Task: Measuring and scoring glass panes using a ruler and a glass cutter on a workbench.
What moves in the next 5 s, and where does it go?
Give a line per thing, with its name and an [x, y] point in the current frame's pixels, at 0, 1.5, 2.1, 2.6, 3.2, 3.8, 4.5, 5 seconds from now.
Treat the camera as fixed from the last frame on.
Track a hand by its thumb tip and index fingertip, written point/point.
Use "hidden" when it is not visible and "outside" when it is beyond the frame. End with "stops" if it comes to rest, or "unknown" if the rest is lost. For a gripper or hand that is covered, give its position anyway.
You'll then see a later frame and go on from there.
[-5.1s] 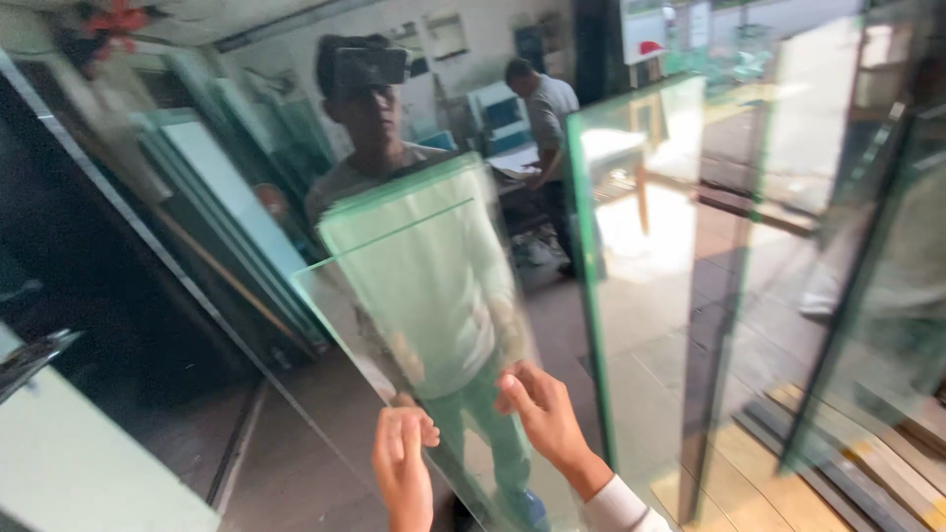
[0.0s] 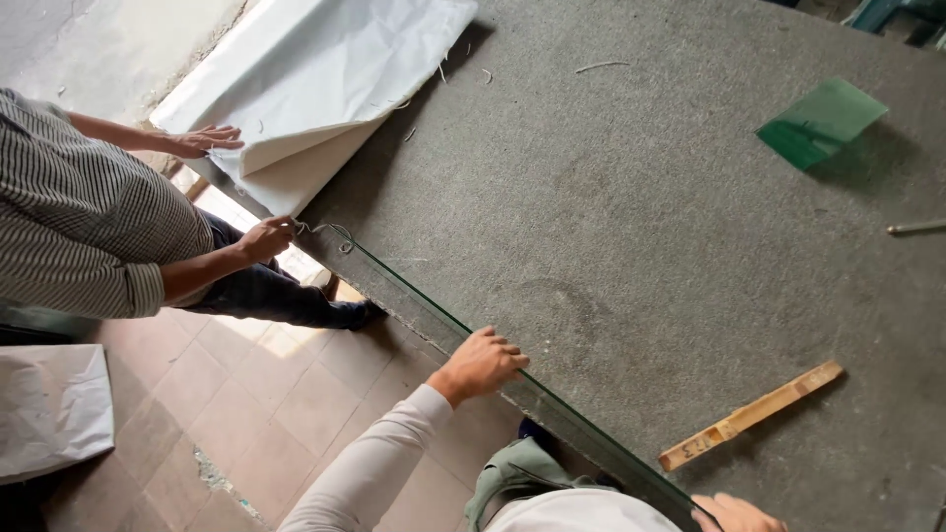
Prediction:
wooden ruler: [752, 415] [836, 343] [777, 459] [697, 412] [769, 353] [755, 414] outside outside
long clear glass strip: [495, 381] [661, 428] [641, 393] [604, 359] [632, 245] [617, 238] [899, 379] [869, 388]
long clear glass strip: [495, 381] [596, 435] [595, 399] [552, 384] [692, 401] stops
left hand: [528, 383]/[519, 368] [537, 365]/[542, 354] [507, 311]/[503, 301] [489, 356]/[532, 292] [567, 223]/[539, 197] [549, 224]/[535, 216] outside outside
right hand: [698, 509]/[694, 499] [824, 327]/[859, 301] [768, 442]/[787, 409] [670, 426]/[707, 403] [759, 358]/[776, 359] [740, 422]/[752, 428] outside outside

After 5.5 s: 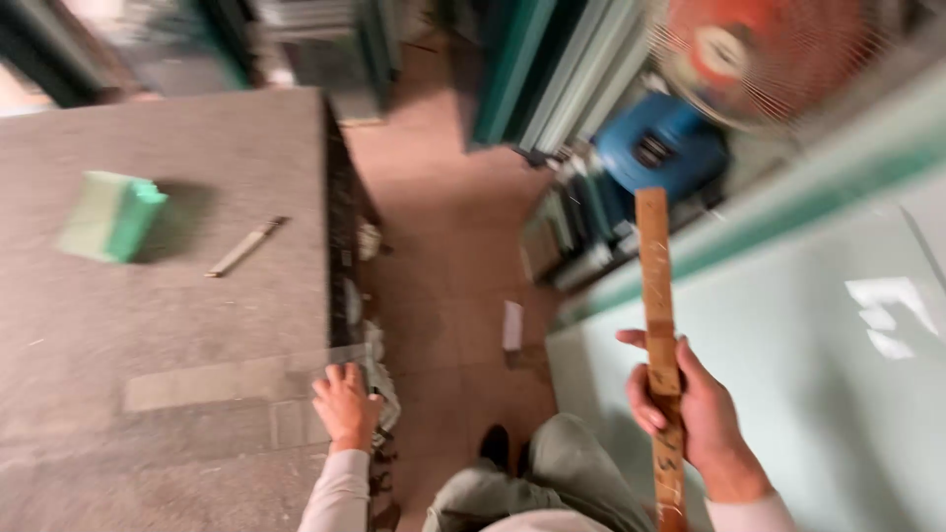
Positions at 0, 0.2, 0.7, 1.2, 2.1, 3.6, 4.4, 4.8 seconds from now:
wooden ruler: [662, 362] [611, 254] [386, 118] [299, 266] [501, 354] [551, 341] [533, 336] [443, 350]
pen-shaped glass cutter: [245, 247] [245, 247] [245, 247] [245, 247] [296, 289] hidden [381, 352] [264, 296]
long clear glass strip: [163, 411] [97, 450] [110, 410] stops
left hand: [377, 399]/[354, 372] [375, 388]/[352, 363] [340, 223]/[344, 221] [286, 267]/[293, 283] [502, 345]/[507, 360] [555, 333]/[552, 335] [539, 330]/[534, 328] [418, 362]/[431, 347]
right hand: [680, 341]/[617, 336] [620, 241]/[578, 244] [380, 100]/[354, 124] [318, 272]/[298, 270] [313, 287]/[320, 287] outside [382, 358]/[387, 357] [252, 293]/[259, 296]

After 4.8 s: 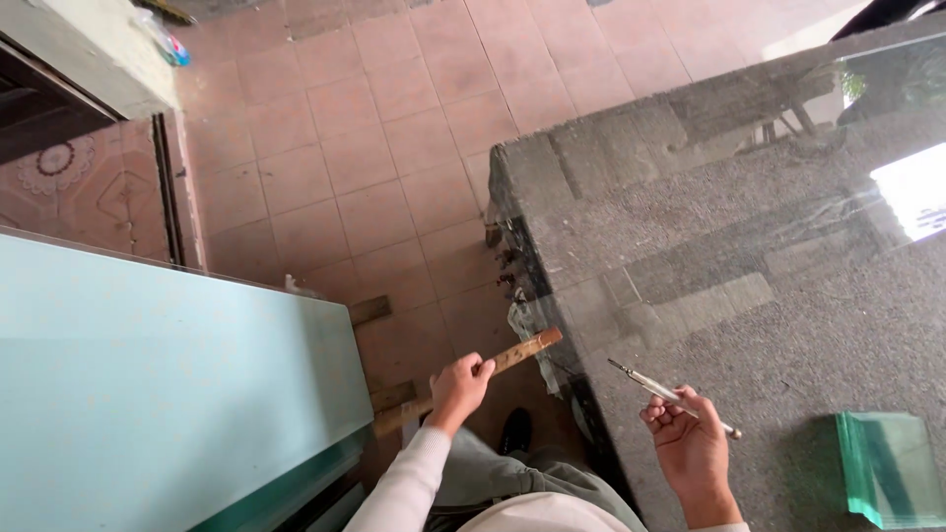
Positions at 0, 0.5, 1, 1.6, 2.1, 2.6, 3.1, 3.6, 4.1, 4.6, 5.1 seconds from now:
wooden ruler: [467, 380] [493, 334] [502, 304] [511, 297] [511, 293] [512, 292] [508, 293] [527, 333] [542, 337] [489, 320] hidden
pen-shaped glass cutter: [674, 398] [742, 399] [708, 319] [696, 286] [679, 257] [637, 258] [625, 260] [647, 315] [723, 379] [699, 398] [744, 406]
left hand: [491, 362]/[481, 380] [520, 317]/[506, 331] [529, 288]/[518, 305] [542, 280]/[528, 294] [544, 278]/[532, 292] [546, 276]/[532, 290] [548, 274]/[530, 290] [567, 315]/[546, 332] [566, 343]/[547, 347] [507, 318]/[505, 327] unknown
right hand: [687, 396]/[678, 395] [755, 396]/[746, 398] [720, 314]/[703, 314] [711, 287]/[679, 274] [651, 252]/[659, 263] [616, 257]/[615, 255] [606, 257]/[615, 260] [628, 304]/[635, 310] [699, 364]/[689, 371] [682, 398]/[655, 395] unknown

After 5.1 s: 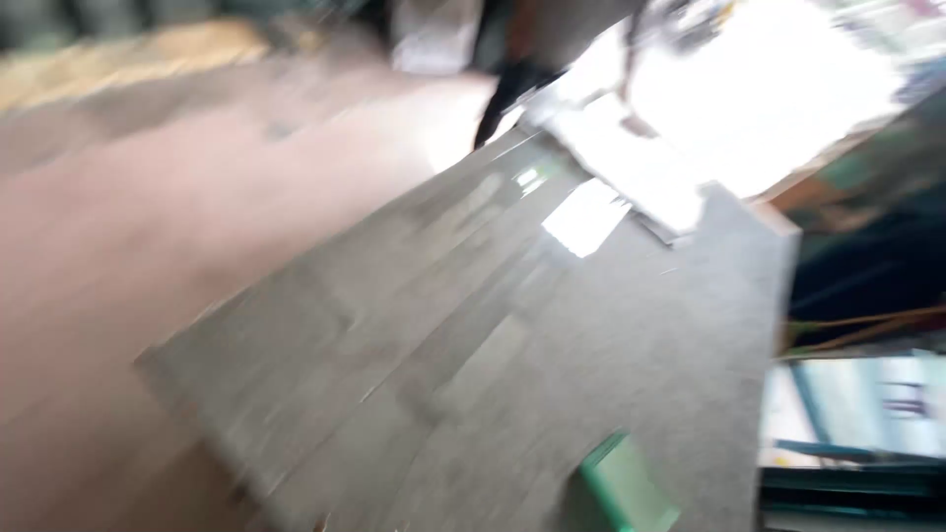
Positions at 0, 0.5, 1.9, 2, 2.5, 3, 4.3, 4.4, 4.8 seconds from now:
pen-shaped glass cutter: [528, 511] [557, 479] [337, 466] [337, 467] [375, 511] outside [563, 525] [573, 515] [449, 451]
small clear glass rectangle: hidden hidden [323, 528] [323, 528] [323, 528] [323, 528] outside stops

